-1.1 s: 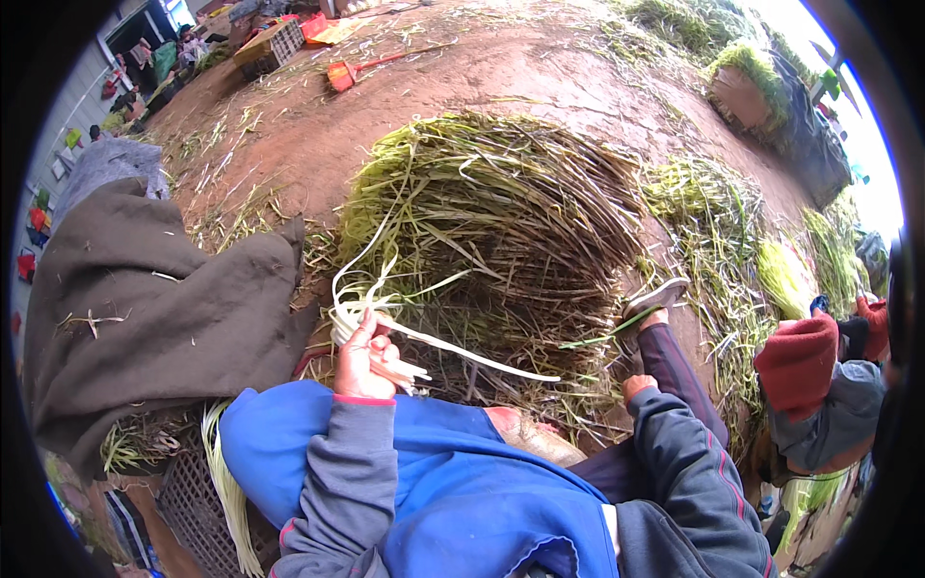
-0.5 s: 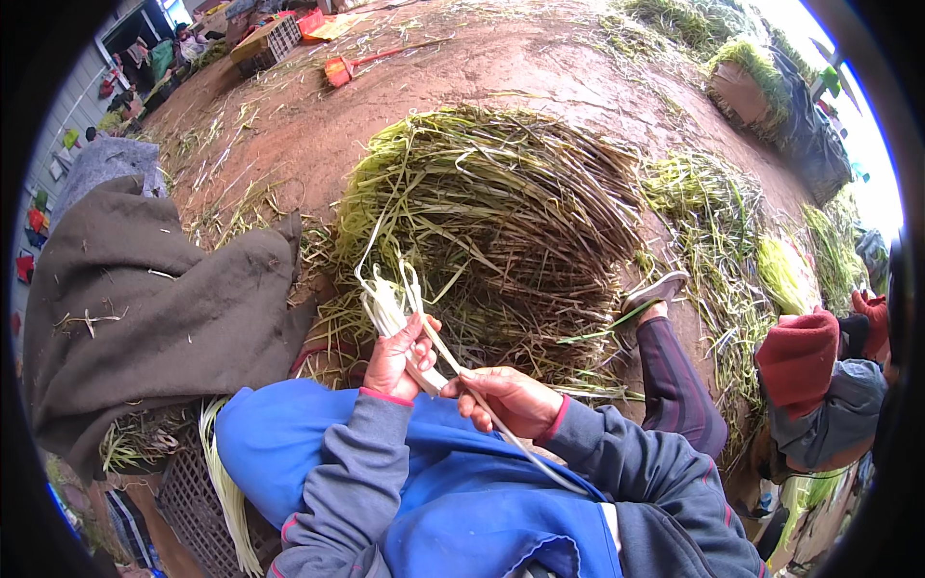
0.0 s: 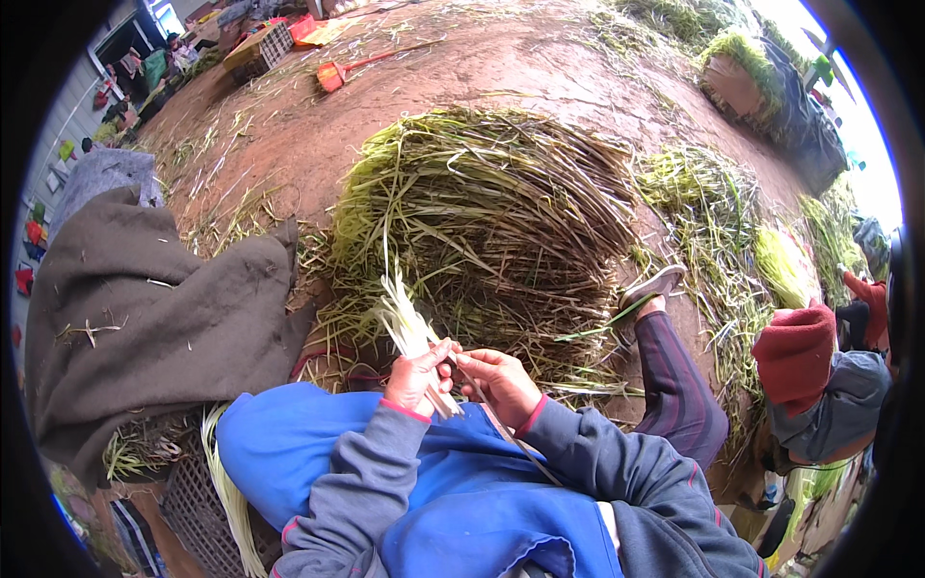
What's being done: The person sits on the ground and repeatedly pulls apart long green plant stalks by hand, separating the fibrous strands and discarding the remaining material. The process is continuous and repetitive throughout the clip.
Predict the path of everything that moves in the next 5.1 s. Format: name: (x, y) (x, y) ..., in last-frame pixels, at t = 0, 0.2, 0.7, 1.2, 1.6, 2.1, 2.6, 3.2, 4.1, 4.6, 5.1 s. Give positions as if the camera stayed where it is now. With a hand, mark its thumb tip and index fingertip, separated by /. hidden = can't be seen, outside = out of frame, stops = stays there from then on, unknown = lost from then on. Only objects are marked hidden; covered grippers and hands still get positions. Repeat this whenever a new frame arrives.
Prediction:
bundle of pale peeled stalks: (416, 347) (419, 346) (381, 345) (388, 341) (430, 348) (409, 349) (439, 364) (401, 345) (428, 344) (441, 343) (304, 319)
long pale green stalk: (465, 376) (467, 376) (458, 353) (457, 364) hidden hidden hidden hidden hidden hidden hidden
long pale green stalk: hidden hidden hidden hidden hidden (465, 277) (465, 335) (422, 327) (447, 293) (461, 286) hidden
long peeled outer leaf: hidden hidden hidden hidden hidden hidden hidden hidden (602, 220) (518, 215) hidden
left hand: (442, 339)/(452, 345) (446, 342)/(455, 347) (391, 318)/(400, 322) (403, 319)/(410, 320) (453, 345)/(471, 343) (442, 345)/(451, 348) (479, 375)/(480, 375) (432, 340)/(430, 341) (458, 365)/(457, 369) (475, 363)/(479, 357) (322, 312)/(339, 289)
right hand: (465, 355)/(459, 357) (466, 359)/(466, 358) (573, 359)/(576, 366) (526, 417)/(510, 410) (461, 378)/(464, 377) (512, 319)/(511, 317) (498, 375)/(487, 379) (575, 369)/(577, 367) (634, 205)/(611, 213) (519, 221)/(512, 237) (551, 197)/(553, 196)

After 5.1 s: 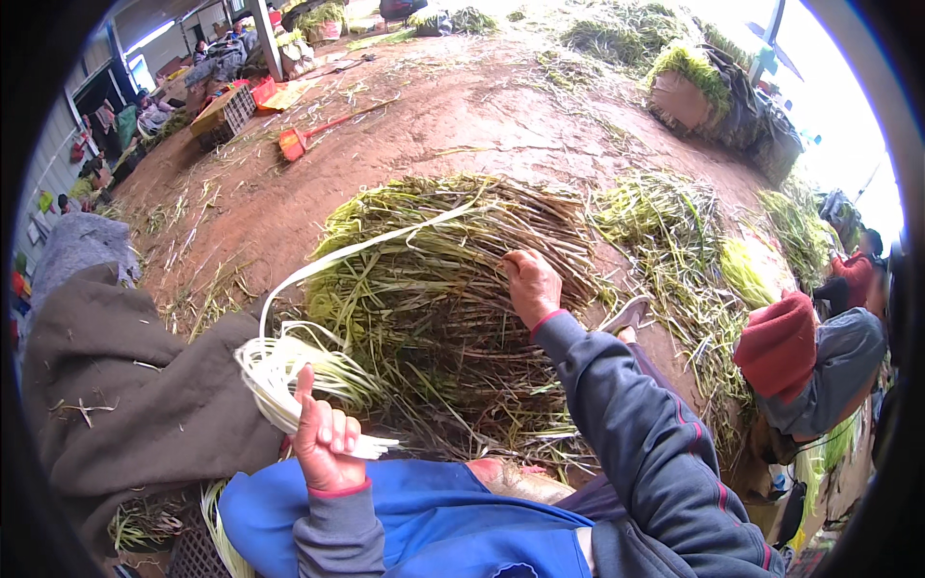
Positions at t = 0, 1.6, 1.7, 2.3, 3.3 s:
bundle of pale peeled stalks: (289, 407) (391, 415) (387, 413) (403, 405) (397, 393)
long pale green stalk: hidden (419, 370) (417, 366) (440, 366) hidden
long peeled outer leaf: hidden (498, 426) (497, 419) hidden (608, 312)
left hand: (305, 401)/(317, 377) (427, 409)/(431, 409) (422, 407)/(427, 407) (448, 411)/(449, 410) (419, 432)/(415, 427)
right hand: (508, 262)/(510, 261) (525, 396)/(529, 400) (542, 389)/(547, 392) (452, 400)/(450, 399) (649, 249)/(629, 247)

